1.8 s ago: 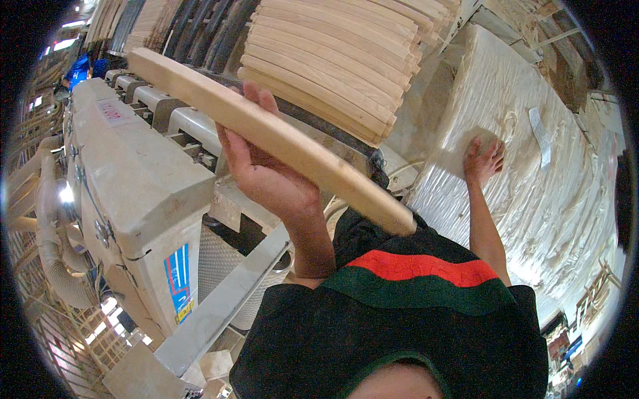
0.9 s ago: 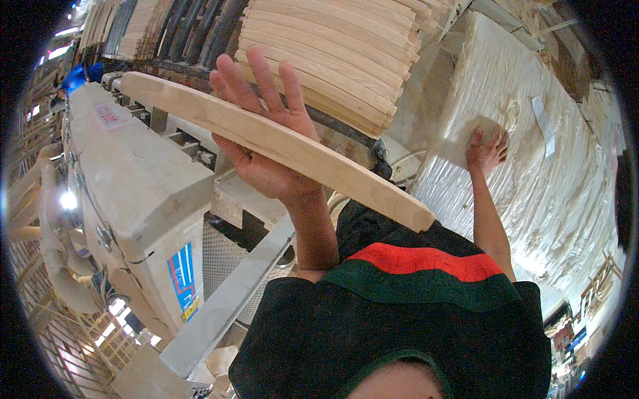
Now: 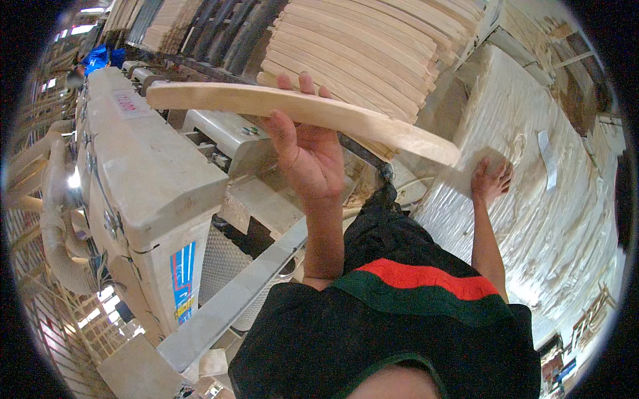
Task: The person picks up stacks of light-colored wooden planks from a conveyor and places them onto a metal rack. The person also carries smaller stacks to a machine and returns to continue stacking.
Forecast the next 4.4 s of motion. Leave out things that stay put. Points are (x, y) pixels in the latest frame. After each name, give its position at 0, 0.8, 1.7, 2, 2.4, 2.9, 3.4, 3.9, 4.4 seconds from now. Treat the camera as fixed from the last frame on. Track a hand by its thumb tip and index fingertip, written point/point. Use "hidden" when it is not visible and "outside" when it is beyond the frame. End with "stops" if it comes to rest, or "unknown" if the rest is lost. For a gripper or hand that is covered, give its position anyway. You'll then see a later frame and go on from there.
curved light wooden plank: (308, 108) (314, 128) (324, 112) stops
left hand: (266, 118)/(263, 90) (304, 110)/(285, 112) (305, 100)/(289, 110) (301, 104)/(307, 100) (312, 99)/(315, 102) (325, 58)/(322, 58) (334, 71)/(333, 73) (336, 71)/(336, 80) (340, 68)/(339, 72)

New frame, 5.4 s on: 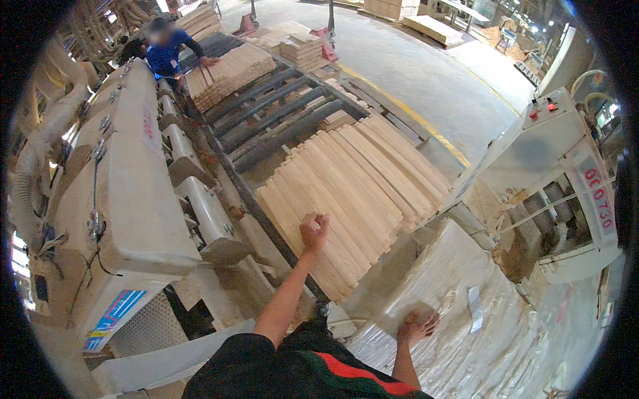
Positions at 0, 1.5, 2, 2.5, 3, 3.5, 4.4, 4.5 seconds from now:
left hand: (326, 215)/(322, 219) (346, 225)/(336, 201) stops

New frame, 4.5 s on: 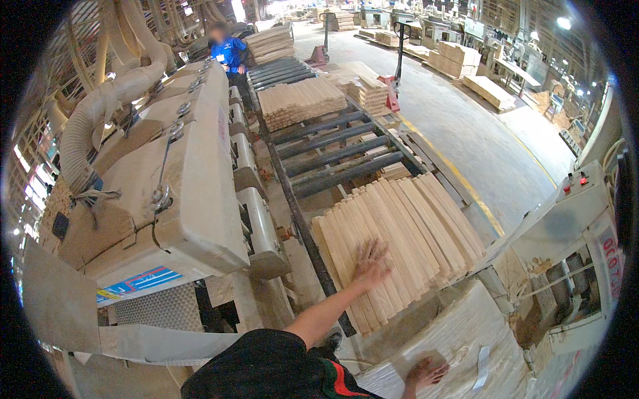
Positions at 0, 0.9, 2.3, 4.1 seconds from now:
right hand: (432, 360)/(447, 363) (431, 360)/(447, 362) (427, 361)/(442, 363) outside

